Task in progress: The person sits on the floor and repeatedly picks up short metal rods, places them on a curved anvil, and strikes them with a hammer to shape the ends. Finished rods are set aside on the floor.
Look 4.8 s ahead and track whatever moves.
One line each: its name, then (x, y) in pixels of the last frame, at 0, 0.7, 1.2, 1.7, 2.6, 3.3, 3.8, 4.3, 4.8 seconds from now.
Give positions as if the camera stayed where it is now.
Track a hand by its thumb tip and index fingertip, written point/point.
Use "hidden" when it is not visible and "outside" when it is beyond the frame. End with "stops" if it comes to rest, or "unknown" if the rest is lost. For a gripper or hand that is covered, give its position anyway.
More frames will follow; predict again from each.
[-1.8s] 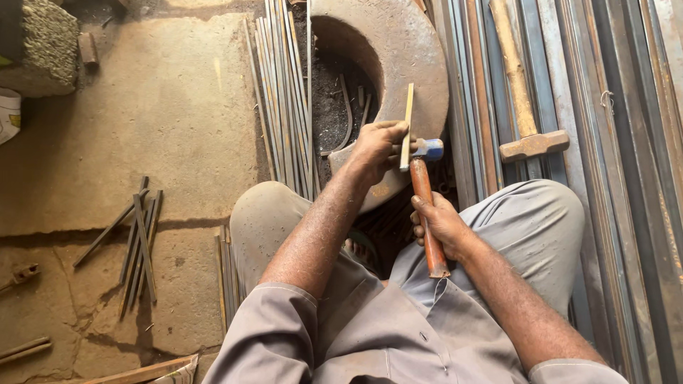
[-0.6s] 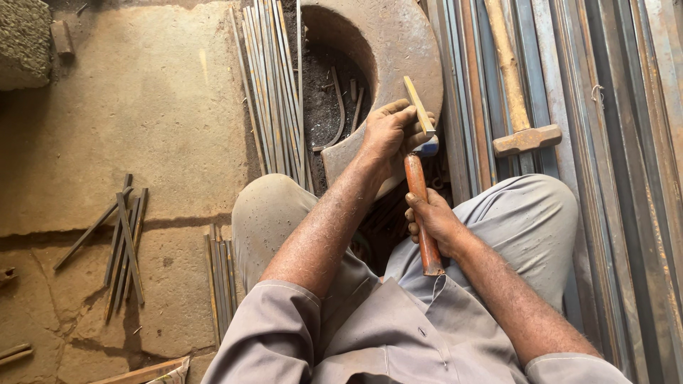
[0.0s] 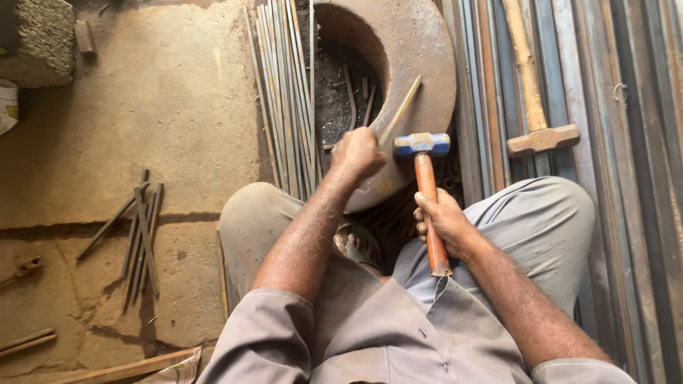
blue-headed hammer with orange handle: (429, 196) (437, 140) (422, 161) (413, 178) (413, 176) (400, 167) (400, 164) (401, 168) (437, 154)
short square metal rod: (398, 114) (378, 114) (389, 98) (382, 144) (335, 169) (338, 164) (340, 161) (341, 164) (180, 135)
left hand: (376, 151)/(375, 153) (366, 136)/(358, 141) (363, 136)/(357, 138) (378, 160)/(371, 166) (323, 170)/(309, 191) (327, 168)/(313, 188) (328, 168)/(314, 187) (330, 172)/(311, 183) (202, 159)/(192, 157)
right hand: (416, 194)/(419, 199) (430, 161)/(432, 146) (410, 177)/(419, 177) (399, 177)/(411, 141) (401, 175)/(424, 164) (387, 168)/(397, 154) (388, 168)/(401, 156) (400, 179)/(407, 160) (425, 158)/(430, 162)

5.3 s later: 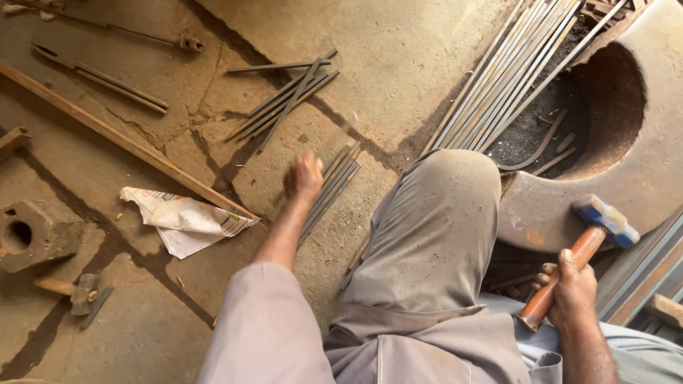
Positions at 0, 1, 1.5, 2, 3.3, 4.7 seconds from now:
blue-headed hammer with orange handle: (577, 254) (574, 262) (563, 258) (541, 255) (605, 234) (537, 269)
short square metal rod: (373, 76) (301, 109) stops
short square metal rod: hidden hidden hidden hidden (488, 177) (568, 204)
left hand: (318, 160)/(314, 160) (334, 219)/(321, 205) (326, 208)/(322, 206) (320, 145)/(315, 152) (466, 170)/(437, 171) (567, 200)/(566, 207)
right hand: (565, 251)/(565, 257) (561, 257)/(562, 264) (579, 248)/(552, 246) (551, 239)/(540, 239) (577, 243)/(595, 237) (529, 257)/(524, 263)

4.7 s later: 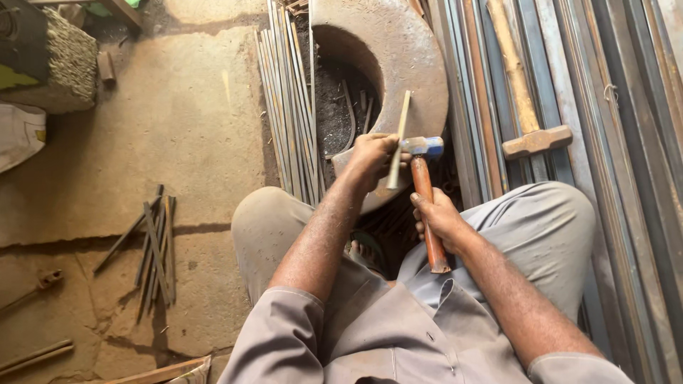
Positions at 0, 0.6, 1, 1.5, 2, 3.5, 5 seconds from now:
blue-headed hammer with orange handle: (426, 197) (427, 201) (427, 200) (425, 199) (431, 183) (433, 199) (427, 196)
short square metal rod: (400, 139) (422, 122) (420, 118) (391, 122) (391, 106) (406, 117) (379, 116)
left hand: (395, 138)/(403, 140) (417, 121)/(426, 121) (412, 122)/(423, 118) (372, 159)/(373, 159) (366, 141)/(363, 144) (405, 126)/(411, 133) (358, 156)/(354, 155)
right hand: (411, 196)/(418, 201) (413, 197)/(417, 200) (413, 197)/(418, 198) (411, 196)/(418, 201) (418, 180)/(420, 184) (421, 194)/(425, 201) (414, 192)/(419, 198)

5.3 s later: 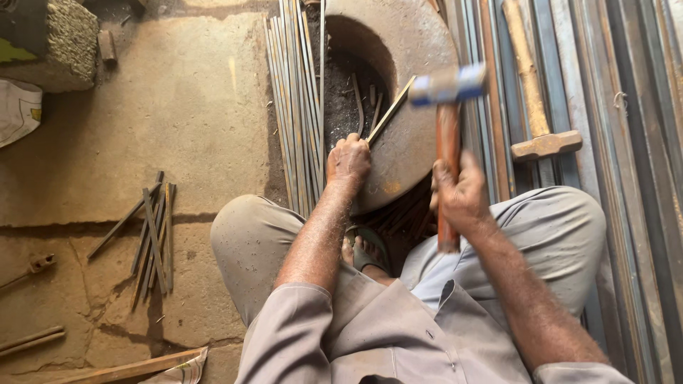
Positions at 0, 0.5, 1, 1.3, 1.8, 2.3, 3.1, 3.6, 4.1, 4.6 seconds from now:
blue-headed hammer with orange handle: (448, 149) (433, 154) (430, 174) (441, 163) (456, 158) (459, 158) (467, 157) (452, 164) (428, 183) (416, 198)
short square metal rod: (388, 114) (388, 112) (281, 112) (243, 218) (186, 228) (177, 236) (177, 236) hidden hidden hidden
left hand: (358, 152)/(362, 154) (361, 150)/(361, 153) (269, 134)/(267, 135) (256, 243)/(252, 245) (197, 256)/(195, 257) (300, 279)/(283, 279) (270, 257)/(252, 251) (290, 283)/(274, 286) (230, 268)/(233, 274) (308, 162)/(297, 171)
right hand: (438, 164)/(440, 161) (420, 170)/(428, 169) (421, 180)/(428, 185) (430, 172)/(435, 174) (445, 173)/(452, 173) (448, 171)/(458, 173) (456, 174)/(464, 177) (437, 176)/(445, 178) (423, 174)/(419, 182) (407, 186)/(406, 188)

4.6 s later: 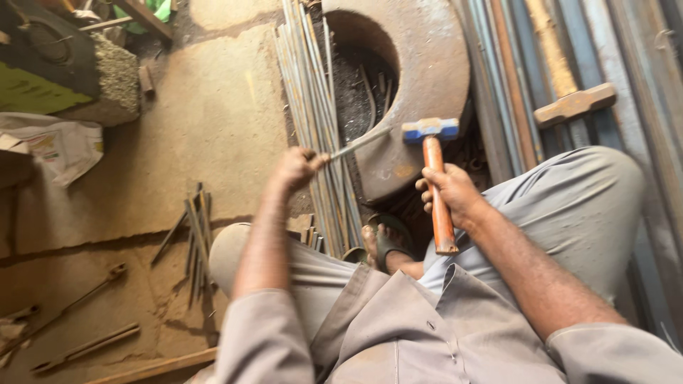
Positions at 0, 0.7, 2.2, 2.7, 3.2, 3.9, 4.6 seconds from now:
blue-headed hammer with orange handle: (437, 179) (439, 149) (454, 179) (460, 183) (460, 182) (455, 161) (435, 130)
short square metal rod: (352, 148) (364, 146) (411, 113) (432, 88) (429, 99) (380, 119) (377, 125)
left hand: (326, 157)/(317, 168) (349, 158)/(334, 177) (412, 126)/(414, 125) (428, 91)/(443, 92) (429, 100)/(435, 105) (366, 145)/(360, 153) (368, 143)/(358, 150)
right hand: (426, 168)/(426, 171) (426, 150)/(432, 146) (441, 178)/(447, 183) (444, 178)/(449, 182) (447, 178)/(450, 181) (440, 163)/(444, 167) (429, 141)/(435, 119)

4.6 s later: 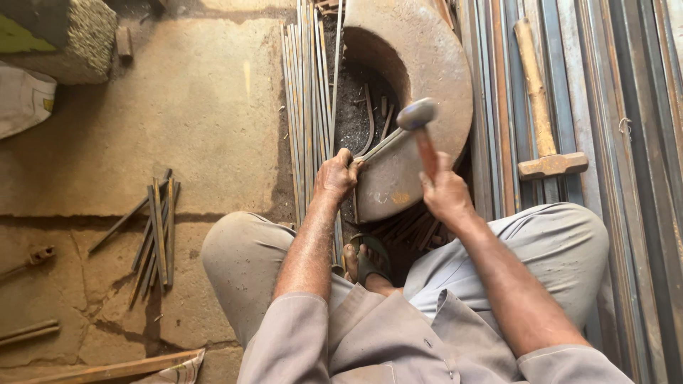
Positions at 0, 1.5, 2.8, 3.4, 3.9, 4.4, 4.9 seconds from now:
blue-headed hammer with orange handle: (430, 162) (464, 182) (432, 199) (472, 148) (440, 211) (440, 217) (440, 218)
short square metal rod: (378, 147) (151, 236) stops
short square metal rod: hidden hidden (327, 135) (367, 163) (383, 153) (430, 149) (437, 142)
left hand: (361, 162)/(350, 166) (272, 275)/(264, 271) (296, 152)/(298, 157) (351, 172)/(342, 177) (365, 162)/(360, 160) (425, 143)/(436, 146) (428, 137)/(444, 139)
right hand: (423, 171)/(431, 153) (454, 189)/(460, 194) (422, 191)/(424, 197) (456, 169)/(460, 161) (430, 203)/(431, 209) (429, 208)/(432, 215) (428, 209)/(430, 216)

